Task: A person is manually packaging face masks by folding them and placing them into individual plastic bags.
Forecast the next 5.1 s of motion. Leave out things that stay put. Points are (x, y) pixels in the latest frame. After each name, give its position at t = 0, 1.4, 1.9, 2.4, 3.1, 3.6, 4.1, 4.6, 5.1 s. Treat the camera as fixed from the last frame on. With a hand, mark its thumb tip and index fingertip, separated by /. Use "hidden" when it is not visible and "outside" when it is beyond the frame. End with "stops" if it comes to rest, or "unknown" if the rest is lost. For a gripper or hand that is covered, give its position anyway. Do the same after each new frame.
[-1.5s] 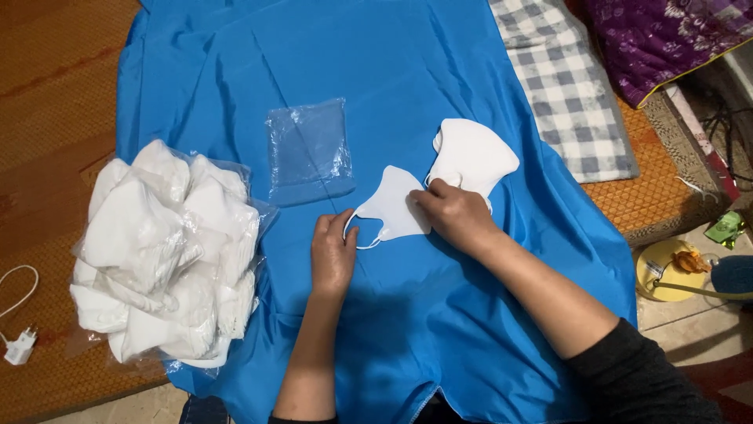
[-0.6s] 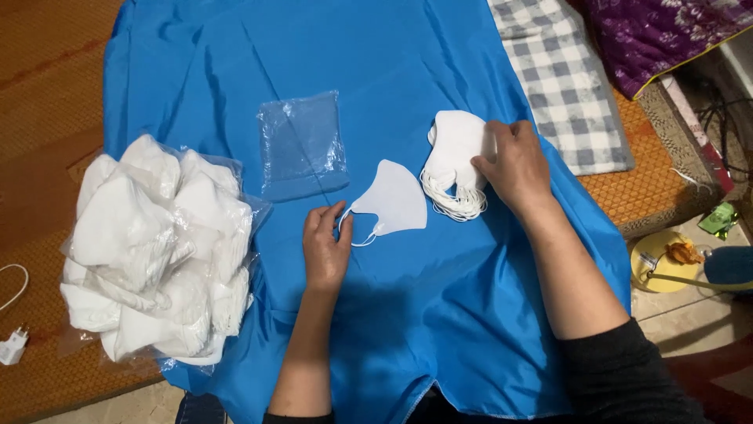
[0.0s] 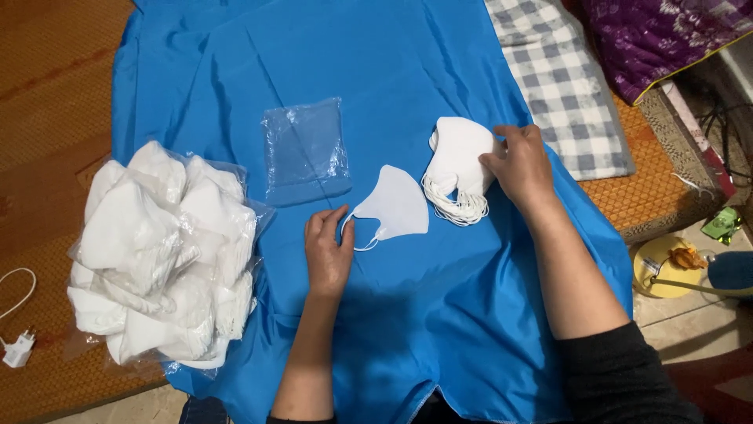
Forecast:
white face mask: (464, 153) (463, 152) (397, 197) (391, 202) stops
white face mask: hidden hidden (467, 149) (467, 149) (467, 149) (467, 149) (462, 151) (463, 141) (435, 172)
left hand: (350, 221)/(347, 207) (354, 221)/(356, 206) (370, 231)/(344, 191) (345, 223)/(343, 203) (352, 224)/(344, 209) (352, 222)/(343, 208) (352, 223)/(344, 208) (354, 224)/(344, 208) (367, 224)/(350, 190)
right hand: (484, 157)/(500, 133) (489, 157)/(487, 155) (430, 192)/(423, 172) (420, 208)/(408, 195) (461, 170)/(463, 155) (488, 160)/(499, 134) (488, 161)/(499, 143) (485, 158)/(495, 143) (460, 185)/(462, 139)

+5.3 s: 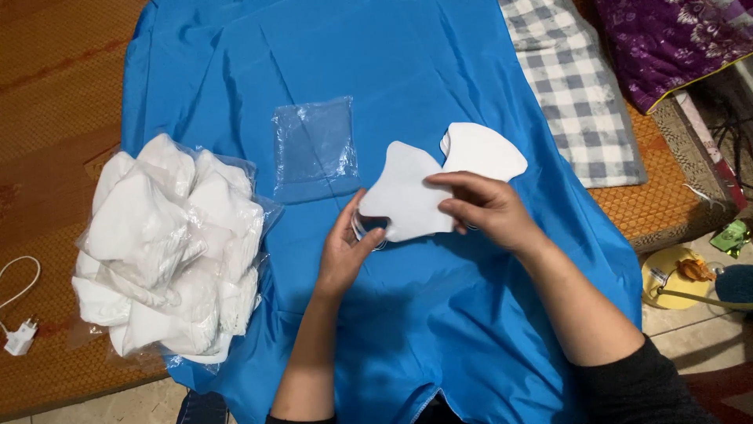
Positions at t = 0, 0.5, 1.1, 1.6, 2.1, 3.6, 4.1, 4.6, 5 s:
white face mask: (484, 151) (484, 151) (484, 151) (484, 151) (484, 151) (476, 155) (463, 167) (404, 194) (401, 203)
left hand: (378, 231)/(357, 191) (353, 224)/(351, 205) (351, 230)/(351, 212) (355, 223)/(348, 209) (354, 222)/(350, 208) (356, 222)/(352, 208) (381, 230)/(368, 198) (358, 222)/(358, 203) (352, 224)/(351, 206)
right hand: (440, 204)/(430, 175) (431, 209)/(417, 189) (437, 214)/(417, 203) (504, 159)/(513, 131) (502, 164)/(510, 137) (494, 160)/(499, 153) (482, 175)/(486, 168) (429, 199)/(424, 193) (430, 202)/(418, 186)

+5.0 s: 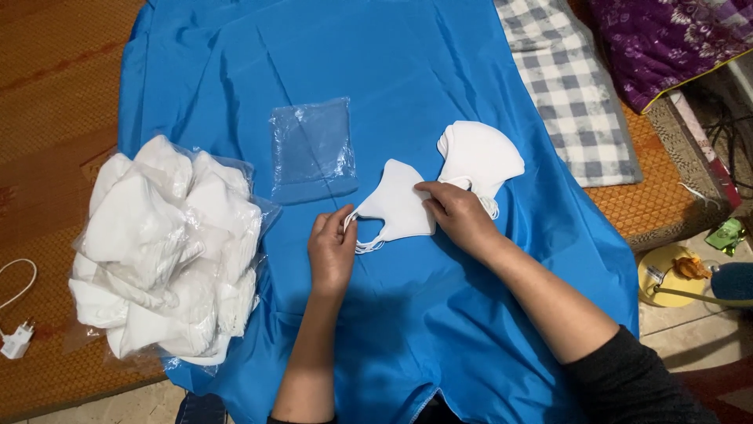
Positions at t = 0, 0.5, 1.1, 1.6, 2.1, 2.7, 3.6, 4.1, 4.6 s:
white face mask: (481, 153) (481, 153) (481, 153) (477, 154) (408, 194) (400, 203) (409, 209) stops
left hand: (350, 223)/(349, 205) (355, 226)/(350, 211) (360, 222)/(349, 209) (361, 222)/(351, 206) (374, 232)/(354, 191) (351, 224)/(349, 207) (359, 223)/(347, 204) stops
right hand: (427, 200)/(415, 185) (434, 206)/(420, 199) (495, 161)/(512, 129) (502, 141)/(506, 136) (437, 193)/(430, 171) (431, 198)/(414, 181) (491, 159)/(492, 134) (494, 163)/(506, 131) (494, 167)/(496, 124)

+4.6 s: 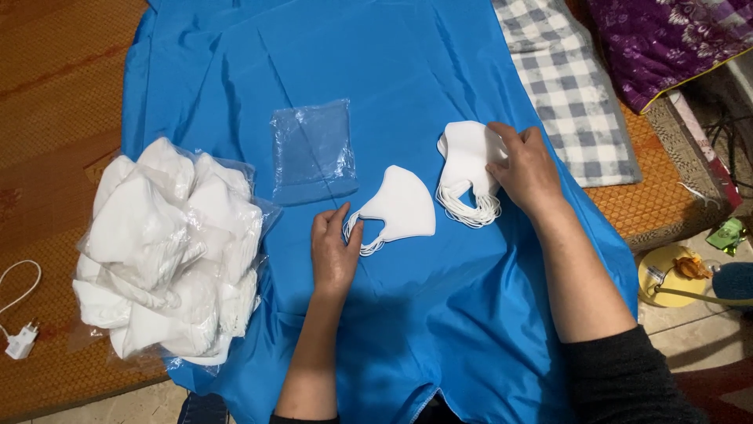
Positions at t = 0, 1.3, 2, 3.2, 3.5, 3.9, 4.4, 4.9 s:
white face mask: (472, 152) (404, 189) (400, 205) (403, 204) (403, 204) (403, 204) hidden hidden
white face mask: hidden (479, 155) (479, 155) (479, 155) (473, 156) (458, 167) (406, 190) (401, 202)
left hand: (358, 224)/(347, 205) (367, 227)/(351, 197) (355, 228)/(350, 211) (358, 225)/(349, 207) (357, 225)/(349, 207) (374, 228)/(360, 200) (380, 230)/(376, 229) (350, 224)/(347, 207)
right hand: (493, 169)/(495, 126) (438, 193)/(430, 169) (435, 209)/(415, 200) (495, 167)/(505, 150) (493, 167)/(499, 159) (479, 175)/(490, 170) (426, 205)/(431, 191) (427, 206)/(414, 190)

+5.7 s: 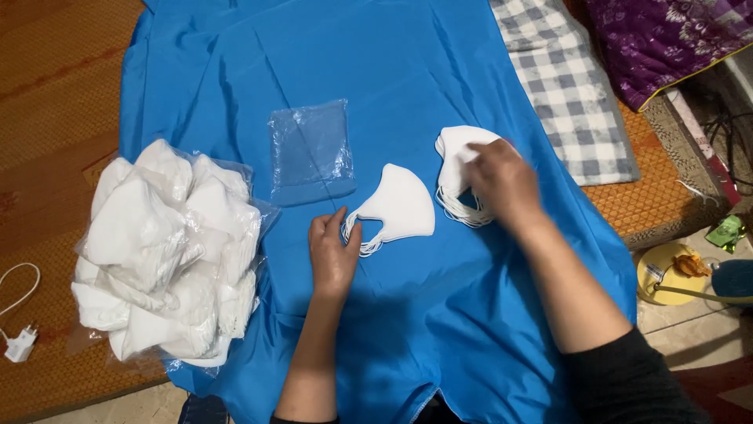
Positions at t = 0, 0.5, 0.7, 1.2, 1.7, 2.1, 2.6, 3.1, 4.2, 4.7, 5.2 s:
white face mask: (462, 148) (462, 148) (462, 148) (473, 155) (421, 208) (405, 192) (399, 203) (406, 210) stops
white face mask: hidden hidden hidden hidden (479, 153) (479, 153) (479, 153) (479, 153) (471, 156) (460, 156) (400, 180)
left hand: (356, 225)/(345, 210) (355, 221)/(344, 206) (356, 222)/(345, 206) (356, 223)/(346, 204) (397, 246)/(374, 200) (355, 220)/(349, 201) (352, 225)/(346, 208) (356, 228)/(348, 211) (358, 223)/(348, 205) (362, 222)/(353, 202) (359, 224)/(343, 195)
right hand: (470, 168)/(468, 148) (489, 164)/(501, 133) (489, 165)/(498, 138) (488, 164)/(495, 156) (434, 208)/(442, 197) (427, 199)/(421, 193) (429, 205)/(419, 193) (434, 196)/(425, 185) (492, 162)/(507, 146) (491, 146)/(497, 142) (434, 196)/(430, 157)

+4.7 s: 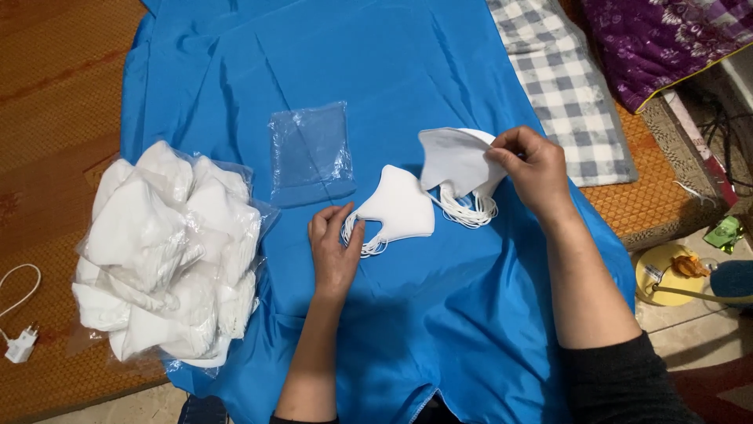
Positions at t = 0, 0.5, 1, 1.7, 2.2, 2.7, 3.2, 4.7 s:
white face mask: (459, 159) (399, 183) (399, 205) (402, 205) (402, 205) (402, 205) (402, 205) hidden
white face mask: hidden (475, 157) (475, 157) (475, 157) (475, 157) (467, 157) (457, 166) (403, 203)
right hand: (490, 149)/(495, 145) (433, 199)/(429, 160) (431, 211)/(414, 185) (437, 198)/(429, 185) (492, 167)/(502, 144) (492, 169)/(496, 154) (492, 176)/(468, 148) (444, 184)/(436, 168)

